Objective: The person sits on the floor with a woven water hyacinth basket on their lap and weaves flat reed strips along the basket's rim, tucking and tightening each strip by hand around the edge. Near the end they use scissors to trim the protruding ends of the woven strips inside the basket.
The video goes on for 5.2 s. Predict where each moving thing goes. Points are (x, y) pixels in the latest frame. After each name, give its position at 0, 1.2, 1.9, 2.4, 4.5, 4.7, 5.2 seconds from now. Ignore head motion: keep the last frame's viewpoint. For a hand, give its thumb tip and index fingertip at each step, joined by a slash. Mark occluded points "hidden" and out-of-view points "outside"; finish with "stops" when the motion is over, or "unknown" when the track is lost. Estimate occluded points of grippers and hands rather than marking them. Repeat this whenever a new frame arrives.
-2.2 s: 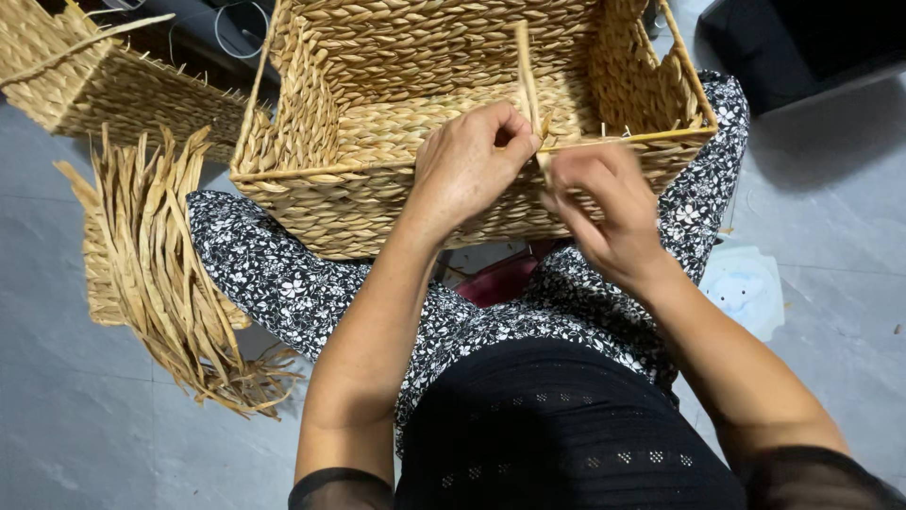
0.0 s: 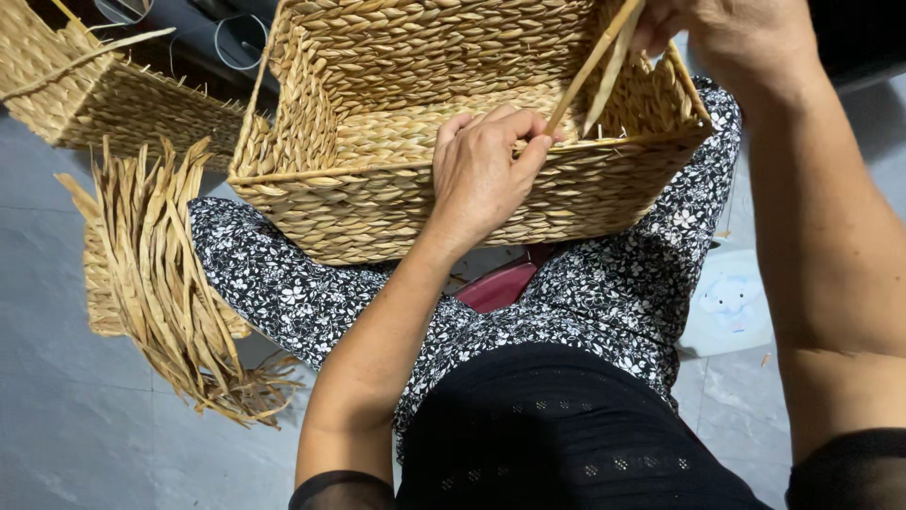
flat dried reed strip: (612, 28) (567, 46) (562, 211) (596, 239) (604, 26) (592, 20) (572, 46)
left hand: (546, 137)/(549, 143) (548, 142)/(536, 130) (543, 120)/(533, 135) (543, 116)/(531, 125) (544, 125)/(534, 124) (546, 128)/(538, 127) (550, 130)/(537, 126)
right hand: outside (570, 30)/(563, 61) (599, 271)/(591, 271) (574, 192)/(570, 177) outside outside/(583, 4) (571, 28)/(559, 49)

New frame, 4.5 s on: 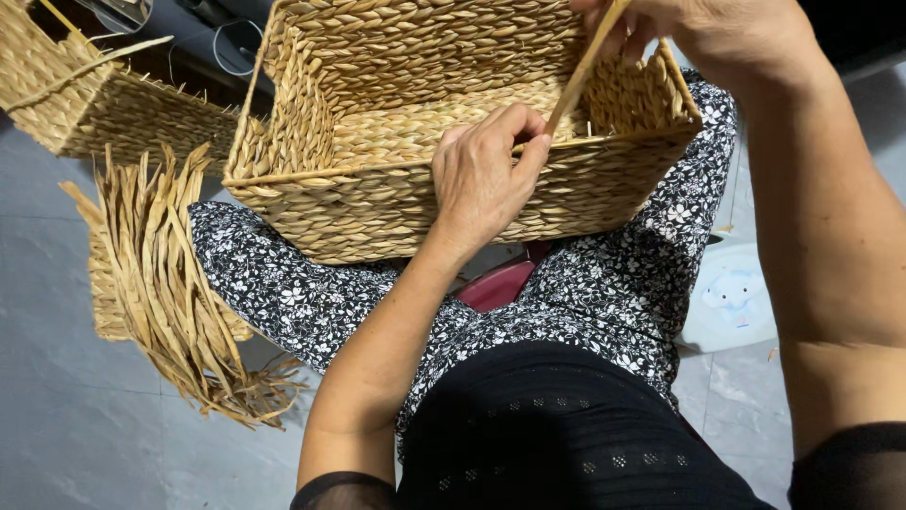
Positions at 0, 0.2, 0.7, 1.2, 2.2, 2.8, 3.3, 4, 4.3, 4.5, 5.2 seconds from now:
flat dried reed strip: (602, 35) (590, 30) (570, 55) (561, 79) (720, 247) (651, 117) (603, 26) (589, 41) (587, 38) stops
left hand: (541, 137)/(531, 136) (544, 139)/(536, 138) (548, 142)/(535, 138) (545, 135)/(534, 143) (547, 156)/(550, 144) (549, 136)/(545, 142) (566, 150)/(559, 137) (568, 150)/(552, 139) (563, 150)/(548, 134) stops
right hand: outside/(610, 8) outside/(581, 14) (569, 37)/(557, 58) (550, 170)/(560, 159) (685, 233)/(673, 220) unknown

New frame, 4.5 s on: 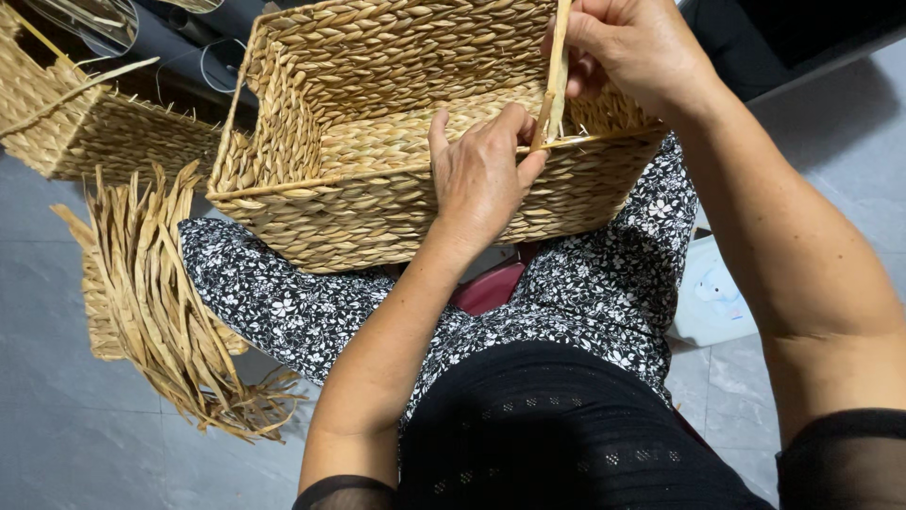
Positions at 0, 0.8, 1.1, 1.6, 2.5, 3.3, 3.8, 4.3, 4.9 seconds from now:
rectangular woven water hyacinth basket: (440, 130) (439, 125) (437, 124) (437, 121) (431, 113) (430, 114) (426, 112) (422, 116) (429, 122)
flat dried reed strip: (559, 42) (554, 40) (552, 38) (549, 64) (564, 180) (650, 223) (573, 36) (582, 8) (556, 56)
left hand: (543, 155)/(526, 138) (544, 148)/(529, 134) (541, 151)/(526, 131) (536, 143)/(525, 126) (529, 118)/(519, 128) (532, 142)/(530, 127) (538, 143)/(534, 127) (540, 138)/(527, 130) (535, 151)/(525, 137)
right hand: (559, 13)/(547, 45) (557, 14)/(545, 50) (550, 13)/(541, 51) (543, 46)/(539, 77) (605, 224)/(607, 221) (632, 214)/(620, 213) (582, 5)/(582, 7) outside (557, 22)/(546, 38)

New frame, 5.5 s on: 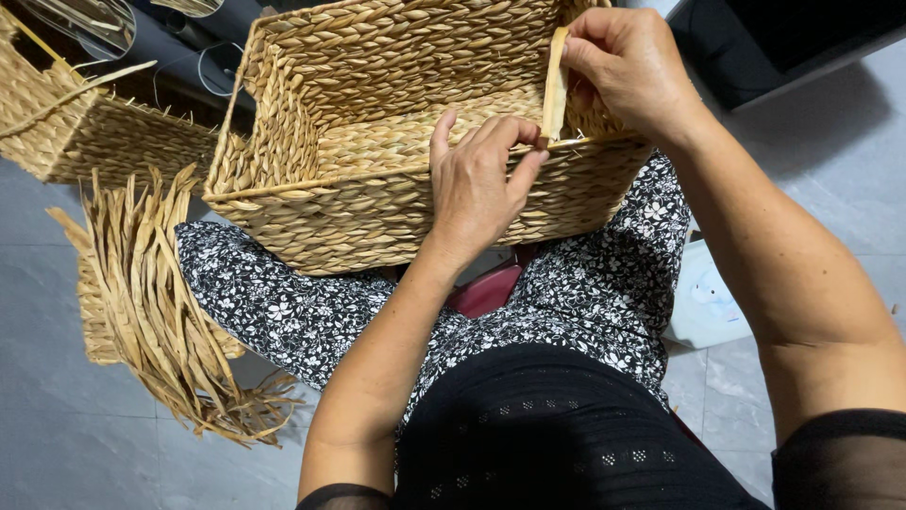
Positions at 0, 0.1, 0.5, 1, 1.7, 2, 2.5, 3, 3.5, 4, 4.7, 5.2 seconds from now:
rectangular woven water hyacinth basket: (435, 132) (436, 131) (439, 130) (441, 130) (440, 120) (442, 122) (442, 117) (443, 110) (449, 107) (451, 101) (437, 106) (435, 107)
flat dried reed strip: (556, 68) (560, 68) (556, 74) (550, 78) (556, 104) (614, 220) (572, 207) (748, 214) outside outside (614, 21) (594, 54)
left hand: (544, 153)/(532, 143) (545, 155)/(535, 142) (546, 151)/(534, 131) (546, 139)/(539, 137) (562, 126)/(546, 138) (572, 130)/(554, 140) (568, 129)/(550, 140) (567, 139)/(580, 126) (595, 126)/(593, 120) (599, 106)/(593, 114) (605, 137)/(588, 122) (574, 116)/(567, 122)
right hand: (561, 42)/(563, 61) (563, 36)/(563, 54) (559, 49)/(557, 67) (552, 64)/(550, 84) (575, 159)/(586, 144) (756, 241)/(737, 237) (569, 189)/(561, 173) (673, 197)/(656, 197) (650, 86)/outside outside (620, 5)/(608, 25) (650, 46)/(652, 10)

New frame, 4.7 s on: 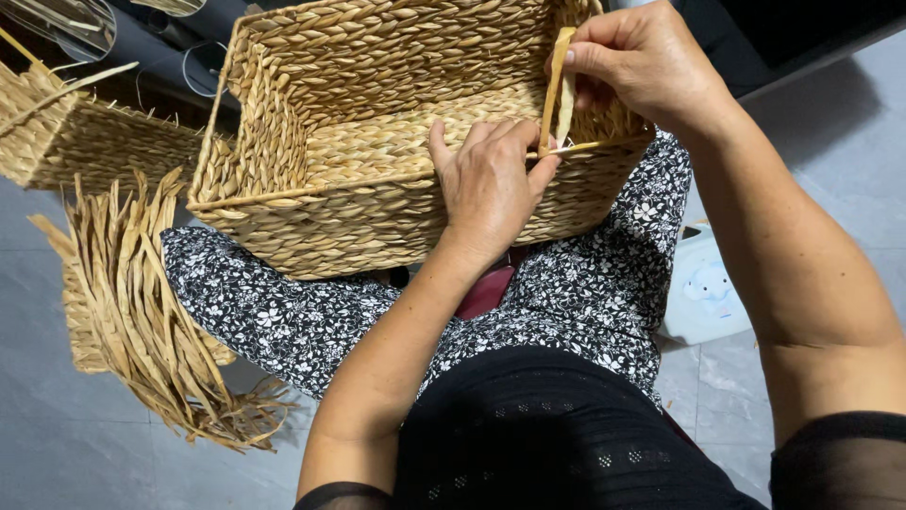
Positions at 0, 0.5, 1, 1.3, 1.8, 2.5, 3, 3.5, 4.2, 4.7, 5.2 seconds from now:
flat dried reed strip: (561, 64) (544, 92) (567, 161) (577, 202) (676, 183) (556, 32) (584, 59) (561, 80) (559, 103) (576, 207) (675, 183)
left hand: (556, 156)/(542, 145) (530, 140)/(526, 144) (525, 128)/(523, 141) (530, 128)/(525, 140) (537, 150)/(541, 140) (561, 142)/(551, 138) (558, 135)/(547, 134) (558, 153)/(540, 138) (554, 133)/(540, 135) (559, 133)/(542, 136) (555, 153)/(564, 136)
right hand: (564, 53)/(557, 66) (586, 87)/(586, 60) (582, 187)/(587, 183) (605, 187)/(585, 173) (655, 183)/(646, 181) (569, 8)/outside (597, 25)/(588, 33) (565, 61)/(560, 60) (572, 165)/(570, 148) (594, 186)/(563, 172) (647, 182)/(640, 170)

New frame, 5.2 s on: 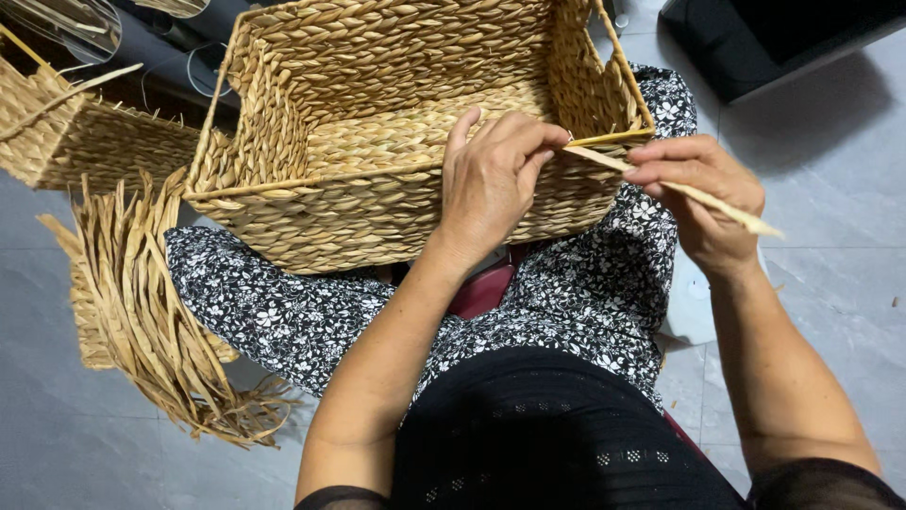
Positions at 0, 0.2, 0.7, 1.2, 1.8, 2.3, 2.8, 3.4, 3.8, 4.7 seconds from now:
rectangular woven water hyacinth basket: (420, 129) (421, 126) (422, 124) (428, 125) (423, 127) (422, 126) (417, 124) (415, 118) (412, 117) (412, 108)
flat dried reed strip: (672, 186) (618, 209) (572, 53) (587, 78) (567, 90) (561, 104) (560, 108) (557, 135) (594, 175) (589, 28)
left hand: (551, 155)/(560, 138) (551, 154)/(560, 142) (558, 130)/(552, 139) (572, 148)/(559, 140) (559, 153)/(544, 132) (554, 144)/(545, 134) (554, 132)/(540, 134) (552, 127)/(539, 121) (560, 124)/(549, 118) (567, 114)/(561, 118)
right hand: (644, 184)/(636, 173) (586, 196)/(581, 177) (587, 41)/(570, 25) (596, 50)/(586, 51) (566, 76)/(558, 72) (560, 96)/(551, 93) (580, 131)/(593, 124) (568, 168)/(577, 161) (586, 190)/(588, 165) outside

